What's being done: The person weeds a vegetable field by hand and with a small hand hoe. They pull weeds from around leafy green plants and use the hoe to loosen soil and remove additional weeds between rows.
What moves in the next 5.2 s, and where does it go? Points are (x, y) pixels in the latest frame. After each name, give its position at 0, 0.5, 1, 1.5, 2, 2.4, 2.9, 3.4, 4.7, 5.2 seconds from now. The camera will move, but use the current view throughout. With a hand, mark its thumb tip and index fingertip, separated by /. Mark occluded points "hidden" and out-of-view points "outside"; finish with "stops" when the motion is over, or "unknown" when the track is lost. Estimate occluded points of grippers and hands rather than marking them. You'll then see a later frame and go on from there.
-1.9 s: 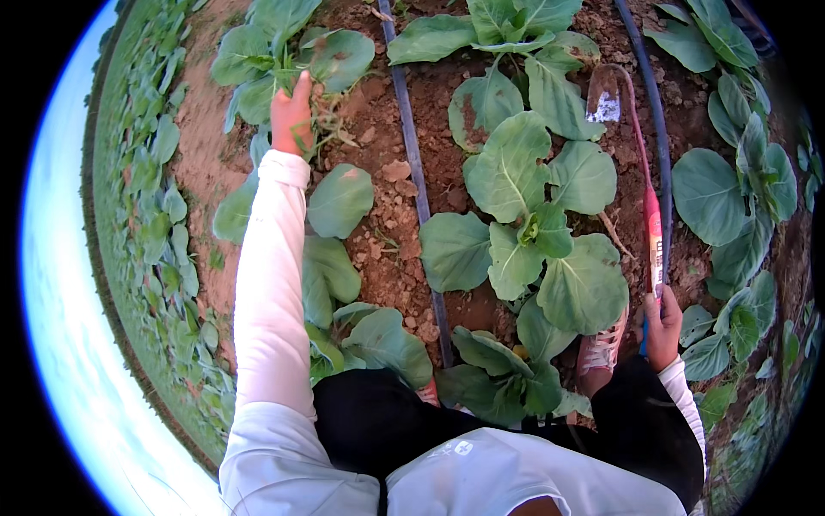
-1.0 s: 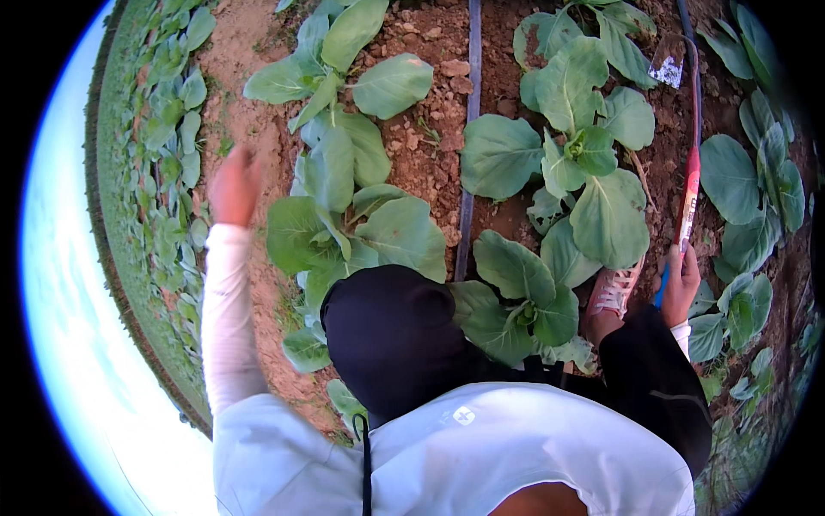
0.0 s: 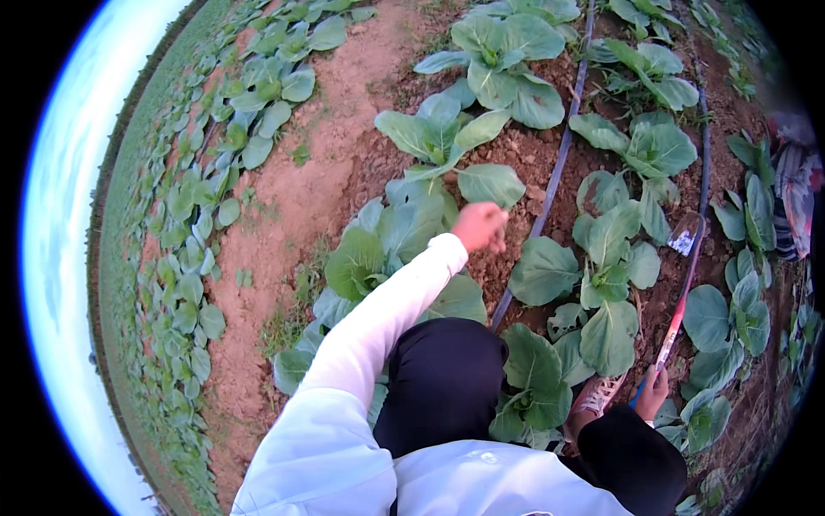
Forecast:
small hand hoe with red shaft and blue grip: (681, 307) (667, 303) (680, 274) (693, 238) (636, 234) (593, 308) (690, 313) (754, 224) (653, 35) (640, 51)
low wooden stool with white and green sack seat: hidden hidden hidden (622, 368) (548, 423) (575, 404) (601, 508) (729, 424) (706, 150) (622, 146)
left hand: (509, 220)/(502, 230) (296, 201)/(297, 216) (612, 294)/(615, 281) (674, 288)/(667, 286) (610, 269)/(604, 264) (569, 337)/(565, 322) (691, 375)/(680, 358) (780, 261)/(773, 250) (681, 31)/(678, 32) (656, 43)/(650, 45)
right hand: (652, 368)/(653, 362) (643, 365)/(647, 360) (645, 342)/(656, 330) (660, 376)/(654, 372) (590, 380)/(591, 372) (609, 360)/(607, 351) (645, 352)/(645, 345) (696, 354)/(686, 353) (696, 188)/(689, 201) (627, 179)/(620, 191)

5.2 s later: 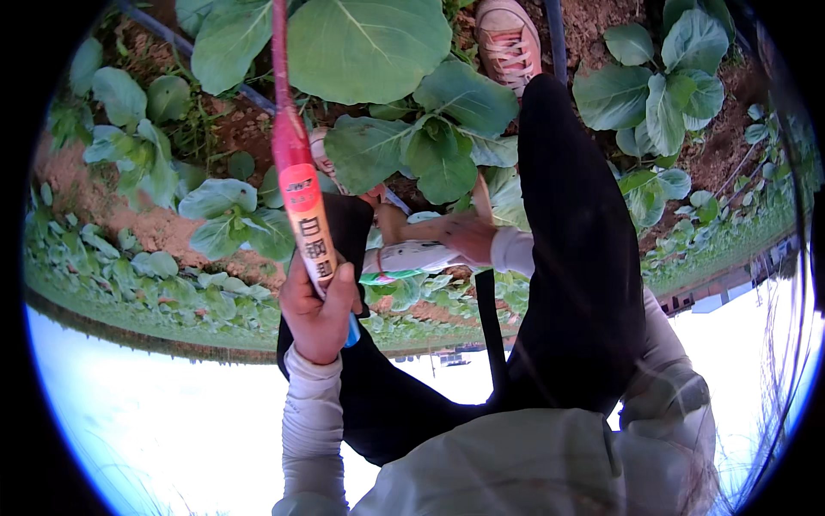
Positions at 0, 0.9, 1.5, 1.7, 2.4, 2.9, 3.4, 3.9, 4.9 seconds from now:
small hand hoe with red shaft and blue grip: (290, 139) (211, 127) (398, 222) (496, 186) outside outside outside outside (529, 36)
low wooden stool with white and green sack seat: (419, 258) (432, 225) (424, 211) stops
left hand: (344, 265)/(340, 260) (314, 279)/(294, 268) (381, 318)/(376, 310) (438, 263)/(426, 258) outside outside outside outside outside
right hand: (441, 211)/(442, 201) (451, 147)/(455, 143) (536, 140)/(538, 138) (594, 135)/(595, 129) outside outside (515, 38)/(526, 25) (529, 56)/(537, 45) (530, 83)/(534, 64)

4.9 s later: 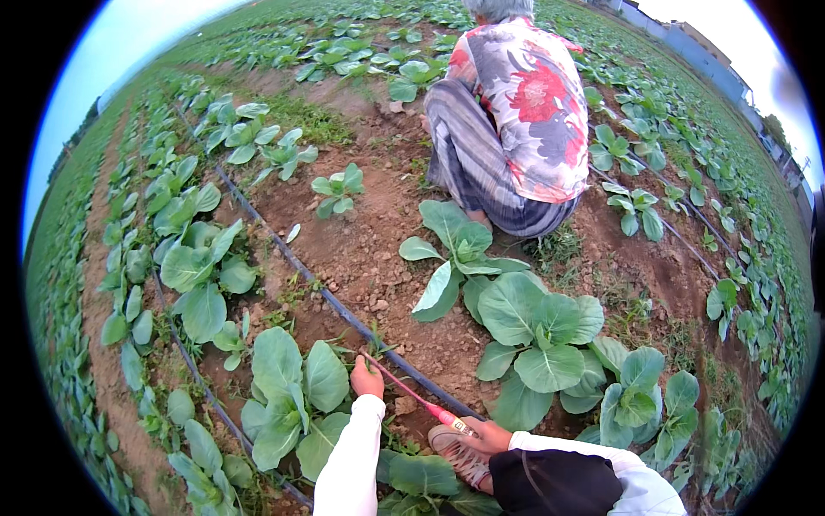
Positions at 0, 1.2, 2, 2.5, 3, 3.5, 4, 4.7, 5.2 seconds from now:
small hand hoe with red shaft and blue grip: (440, 413) (393, 374) (360, 366) (366, 389) (378, 382) (357, 388) (392, 383) (430, 425) (452, 431)
bunch of grassy weeds with roots: (355, 351) (341, 347) (310, 372) (309, 362) (300, 368) (293, 363) (356, 373) (377, 412) (382, 420)
left hand: (372, 362)/(366, 358) (353, 356)/(342, 348) (290, 355)/(282, 358) (318, 380)/(317, 377) (295, 369)/(294, 372) (275, 359)/(278, 366) (373, 375)/(344, 363) (391, 420)/(370, 421) (381, 433)/(372, 429)
right hand: (460, 439)/(459, 426) (432, 415)/(434, 402) (396, 404)/(405, 398) (405, 427)/(415, 421) (420, 422)/(431, 417) (399, 425)/(408, 420) (430, 422)/(436, 415) (480, 454)/(479, 446) (501, 456)/(496, 449)

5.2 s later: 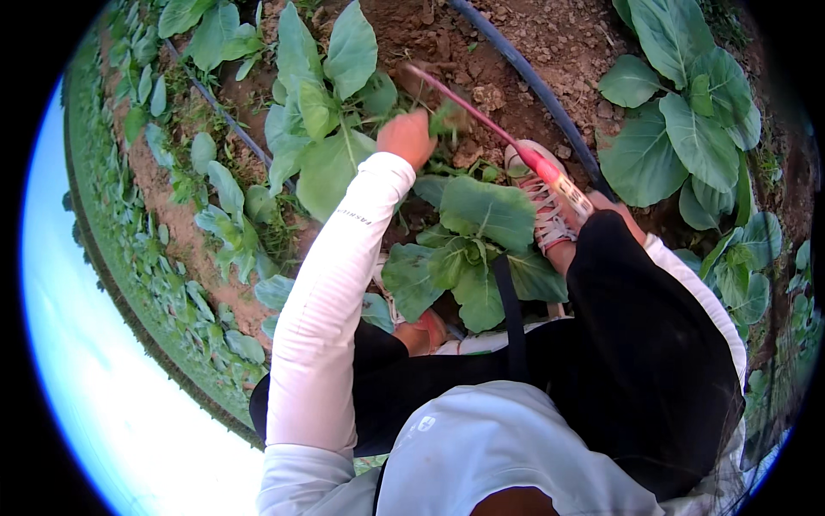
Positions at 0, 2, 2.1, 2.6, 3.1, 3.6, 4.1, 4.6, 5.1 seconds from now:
small hand hoe with red shaft and blue grip: (531, 157) (567, 213) (560, 207) (538, 189) (515, 171) (511, 165) (515, 167) (511, 164) (508, 166)
bunch of grassy weeds with roots: (432, 119) (446, 169) (440, 165) (413, 170) (414, 166) (404, 151) (369, 151) (351, 165) (358, 187)
left hand: (431, 141)/(421, 134) (455, 186)/(449, 179) (445, 182)/(445, 171) (429, 188)/(425, 186) (410, 160)/(391, 147) (428, 164)/(416, 167) (372, 156)/(359, 160) (354, 171)/(342, 159) (398, 153)/(362, 148)
right hand: (582, 222)/(579, 208) (562, 230)/(557, 207) (570, 233)/(564, 213) unknown

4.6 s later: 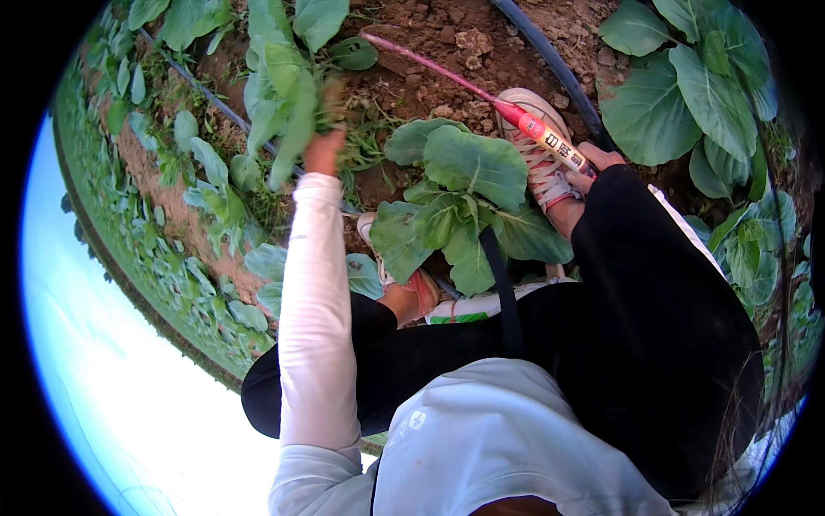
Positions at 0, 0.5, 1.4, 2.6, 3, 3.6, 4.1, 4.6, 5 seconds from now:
small hand hoe with red shaft and blue grip: (512, 114) (508, 116) (512, 119) (516, 113) (494, 130) stops
bunch of grassy weeds with roots: (342, 116) (350, 139) (365, 178) (369, 167) (345, 152) (324, 143) (378, 178) stops
left hand: (345, 122)/(332, 111) (393, 103)/(355, 99) (360, 144)/(344, 127) (382, 173)/(360, 155) (367, 156)/(361, 150) (341, 152)/(323, 149) (480, 176)/(468, 154) (515, 214)/(501, 193) (511, 211)/(498, 192)
right hand: (571, 180)/(577, 164) (561, 180)/(562, 153) (563, 181)/(564, 154) (561, 167)/(558, 146) (598, 137)/(587, 109) (460, 155)/(453, 143) (488, 239)/(479, 230) (475, 127)/(440, 125) (463, 132)/(450, 124)

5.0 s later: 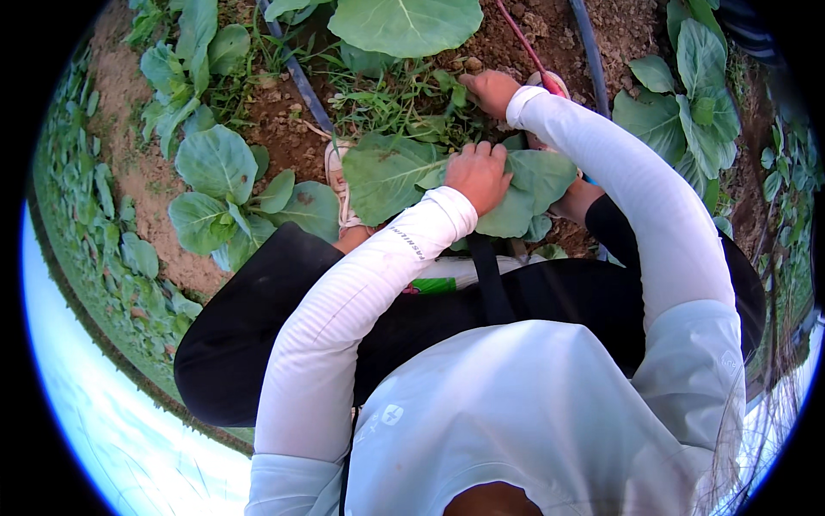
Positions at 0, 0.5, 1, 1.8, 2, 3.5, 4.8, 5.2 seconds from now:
bunch of grassy weeds with roots: (380, 103) (380, 103) (380, 103) (380, 103) (380, 103) (297, 42) hidden hidden
tuft of leafy weeds: (451, 88) (490, 7) (464, 98) (455, 79) (427, 88) (322, 64) hidden hidden
left hand: (507, 176)/(498, 154) (508, 173)/(498, 153) (506, 177)/(498, 155) (506, 177)/(501, 153) (505, 176)/(498, 151) (311, 56)/(309, 46) (282, 273)/(275, 254) (314, 250)/(309, 228)
right hand: (474, 94)/(461, 83) (488, 30)/(494, 38) (485, 130)/(471, 114) (482, 107)/(474, 100) (454, 88)/(428, 72) (353, 68)/(334, 36) (419, 49)/(415, 30) (469, 28)/(463, 12)

